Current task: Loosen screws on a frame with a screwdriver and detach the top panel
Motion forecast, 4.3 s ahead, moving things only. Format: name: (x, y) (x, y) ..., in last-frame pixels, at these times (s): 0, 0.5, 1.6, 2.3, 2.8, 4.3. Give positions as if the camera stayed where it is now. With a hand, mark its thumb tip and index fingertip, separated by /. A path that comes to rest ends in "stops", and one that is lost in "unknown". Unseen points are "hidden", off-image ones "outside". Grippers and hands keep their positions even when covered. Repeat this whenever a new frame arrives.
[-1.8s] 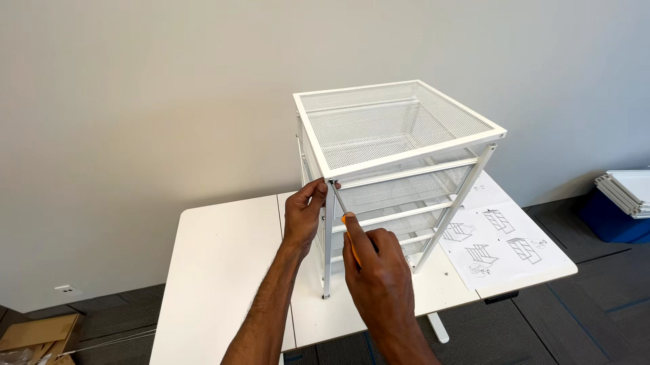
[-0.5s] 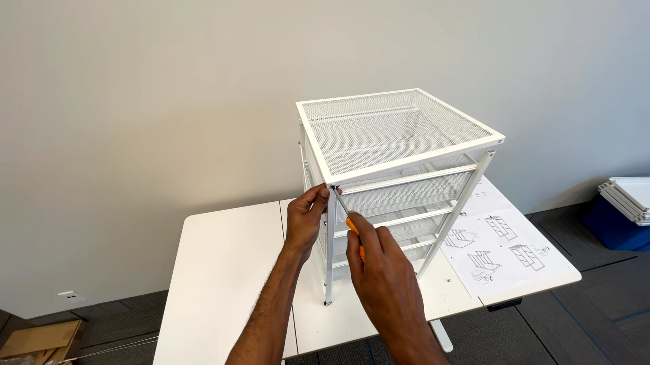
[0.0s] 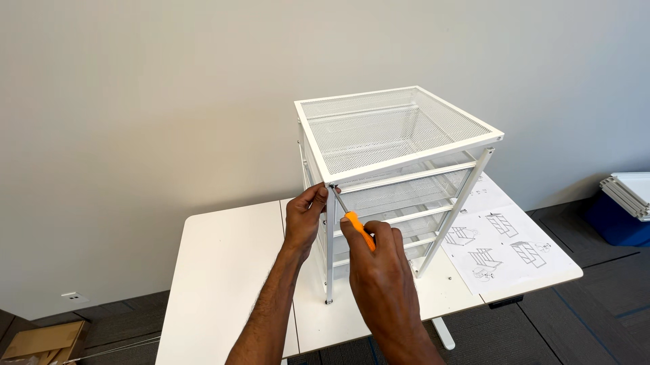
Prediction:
right hand: (361, 244)/(347, 219) (347, 237)/(358, 220) (343, 238)/(340, 222) (358, 241)/(347, 214) (351, 234)/(365, 203) (351, 231)/(363, 210)

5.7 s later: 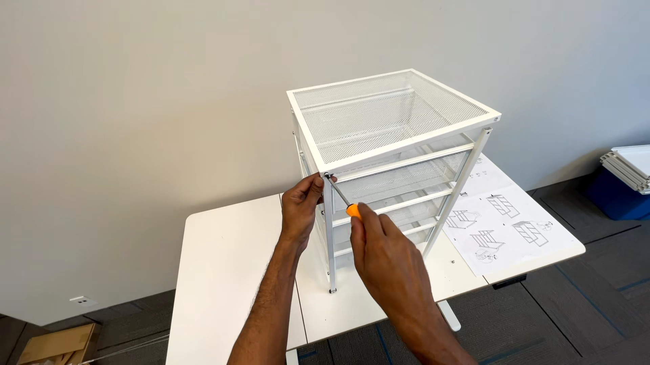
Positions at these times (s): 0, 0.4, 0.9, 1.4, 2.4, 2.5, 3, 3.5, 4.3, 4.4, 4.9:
orange-handled screwdriver: (351, 209) (346, 209) (346, 208) (341, 194) (346, 210) (347, 213) (350, 209) (345, 209) (352, 205) (349, 204) (353, 212)
right hand: (353, 227)/(358, 209) (362, 233)/(341, 203) (346, 225)/(347, 195) (363, 229)/(342, 195) (349, 227)/(342, 202) (343, 222)/(345, 198) (348, 224)/(355, 206) (344, 225)/(345, 199) (365, 227)/(345, 209) (365, 225)/(345, 207) (343, 221)/(355, 202)

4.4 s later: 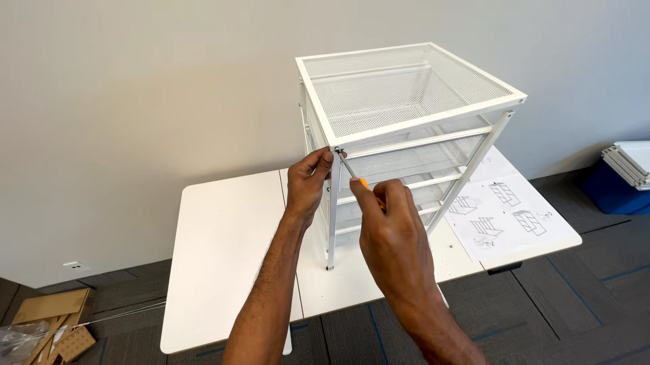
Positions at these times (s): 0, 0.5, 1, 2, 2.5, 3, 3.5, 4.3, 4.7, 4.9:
right hand: (377, 206)/(357, 185) (355, 200)/(368, 180) (372, 209)/(351, 176) (373, 205)/(360, 177) (350, 196)/(359, 172) (365, 200)/(363, 173) (358, 201)/(362, 169) (354, 211)/(350, 176) (362, 194)/(372, 167) (354, 195)/(362, 180)

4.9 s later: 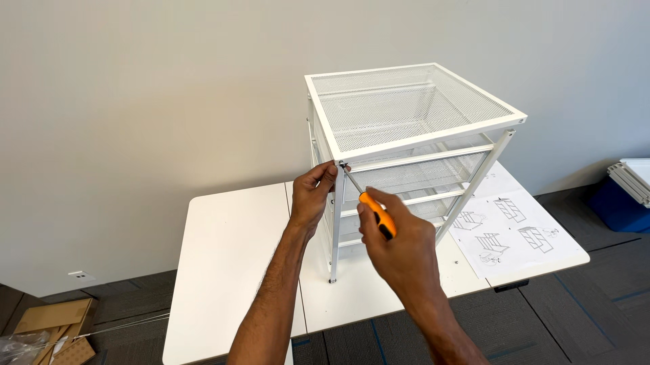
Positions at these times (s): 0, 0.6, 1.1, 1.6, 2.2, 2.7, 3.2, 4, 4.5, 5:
orange-handled screwdriver: (370, 203) (362, 200) (369, 202) (363, 205) (365, 205) (364, 200) (365, 200) (369, 199) (372, 199) (393, 205)
small dark screw: (342, 165) (342, 165) (342, 165) (342, 165) (342, 165) (342, 165) (342, 165) (342, 165) (342, 165) (356, 172)
right hand: (359, 209)/(368, 195) (357, 214)/(361, 181) (363, 206)/(369, 197) (359, 218)/(359, 192) (363, 219)/(362, 199) (367, 217)/(366, 186) (360, 217)/(370, 198) (376, 217)/(374, 197) (381, 217)/(378, 198) (400, 222)/(400, 203)

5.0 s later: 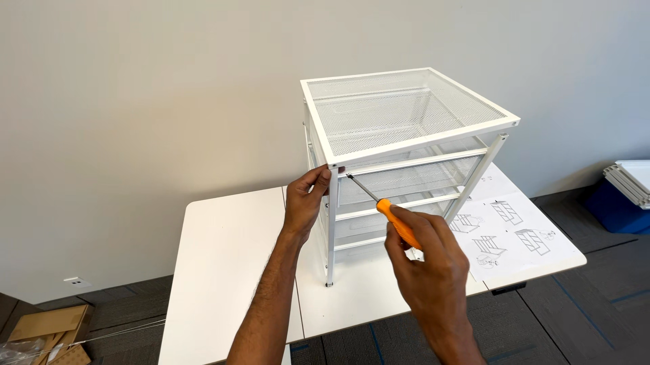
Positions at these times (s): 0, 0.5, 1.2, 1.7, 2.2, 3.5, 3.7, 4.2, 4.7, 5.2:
orange-handled screwdriver: (386, 209) (468, 244) (482, 262) (476, 264) (494, 260) (536, 130) (535, 125) (510, 108) (428, 257) (430, 240)
white mesh drawer unit: (391, 166) (391, 166) (391, 166) (391, 166) (391, 166) (395, 169) (396, 172) (383, 168) (384, 173) (370, 175)
small dark screw: (349, 175) (424, 216) (454, 254) (441, 264) (442, 261) stops
left hand: (329, 171)/(337, 165) (291, 219)/(292, 210) (446, 289)/(446, 285) (443, 268)/(441, 261) (441, 267)/(439, 257) (327, 147)/(323, 166) (324, 155)/(329, 159) (379, 182)/(382, 207) (281, 168)/(263, 149) (285, 188)/(285, 173)
right hand: (393, 226)/(393, 207) (474, 258)/(476, 242) (490, 266)/(487, 262) (483, 268)/(478, 265) (503, 261)/(495, 262) (519, 113)/(507, 134) (509, 114)/(503, 131) (496, 95)/(479, 105) (405, 247)/(413, 227) (415, 237)/(421, 231)

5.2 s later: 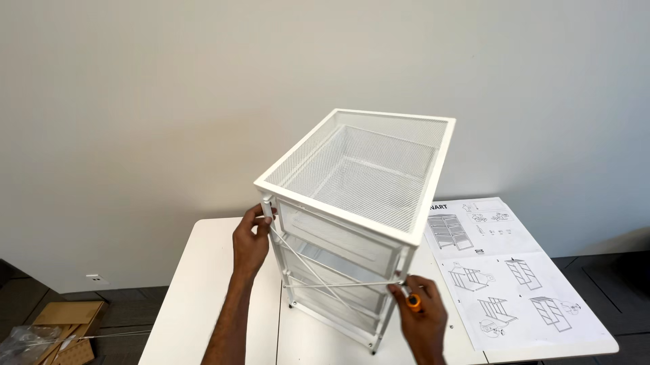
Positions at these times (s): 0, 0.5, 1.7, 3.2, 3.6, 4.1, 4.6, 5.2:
orange-handled screwdriver: (409, 294) (469, 232) (414, 296) (492, 235) (485, 222) (492, 228) stops
white mesh drawer unit: (350, 218) (370, 213) (358, 209) (359, 202) stops
left hand: (267, 221)/(270, 206) (329, 263)/(323, 250) (285, 209)/(278, 196) (423, 185)/(430, 217) stops
right hand: (393, 289)/(401, 282) (451, 229)/(453, 230) (400, 291)/(409, 283) (489, 242)/(493, 231) (491, 244)/(481, 220) (492, 241)/(496, 220) (489, 246)/(493, 227) (497, 256)/(497, 232)

